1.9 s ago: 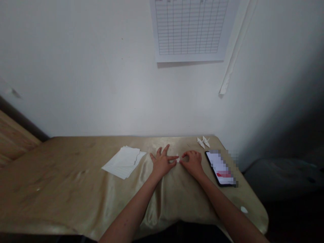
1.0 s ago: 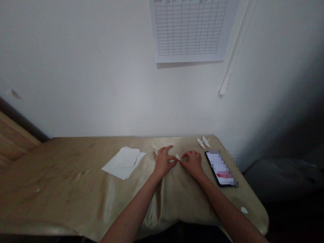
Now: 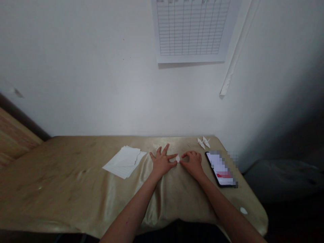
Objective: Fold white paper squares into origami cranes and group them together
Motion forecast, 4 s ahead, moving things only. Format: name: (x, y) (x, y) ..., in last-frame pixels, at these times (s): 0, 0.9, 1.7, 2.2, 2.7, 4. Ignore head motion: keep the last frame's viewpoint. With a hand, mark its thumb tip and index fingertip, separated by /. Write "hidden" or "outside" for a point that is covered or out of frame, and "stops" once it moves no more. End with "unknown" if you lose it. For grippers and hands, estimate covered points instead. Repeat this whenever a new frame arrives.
left hand: (177, 163)/(178, 155) (176, 162)/(177, 156) (175, 162)/(177, 159) (175, 163)/(176, 161) stops
right hand: (182, 161)/(183, 158) (181, 160)/(180, 155) (182, 160)/(179, 158) (182, 161)/(178, 163) stops

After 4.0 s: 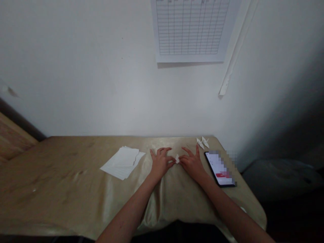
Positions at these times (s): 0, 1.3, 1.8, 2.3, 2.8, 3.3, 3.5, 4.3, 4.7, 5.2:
right hand: (181, 161)/(178, 163) (182, 160)/(178, 162) (180, 160)/(179, 162) (179, 162)/(178, 158) (180, 162)/(176, 155) (185, 156)/(181, 154) (183, 158)/(180, 158) (181, 159)/(178, 160) (181, 161)/(178, 157) (181, 160)/(180, 157)

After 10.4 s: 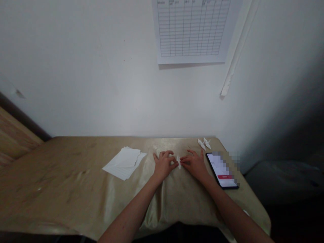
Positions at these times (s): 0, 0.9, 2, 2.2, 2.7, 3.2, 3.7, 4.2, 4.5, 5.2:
left hand: (178, 165)/(177, 164) (177, 164)/(177, 159) (179, 160)/(179, 158) (179, 160)/(180, 158) (179, 161)/(179, 159) stops

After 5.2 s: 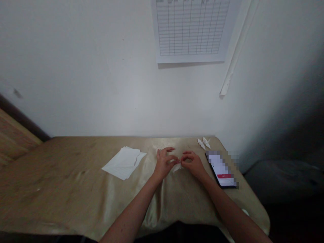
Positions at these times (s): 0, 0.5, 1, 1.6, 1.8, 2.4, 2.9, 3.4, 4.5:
right hand: (182, 162)/(181, 161) (181, 161)/(180, 160) (180, 162)/(179, 162) (181, 158)/(181, 152) (181, 158)/(180, 158) stops

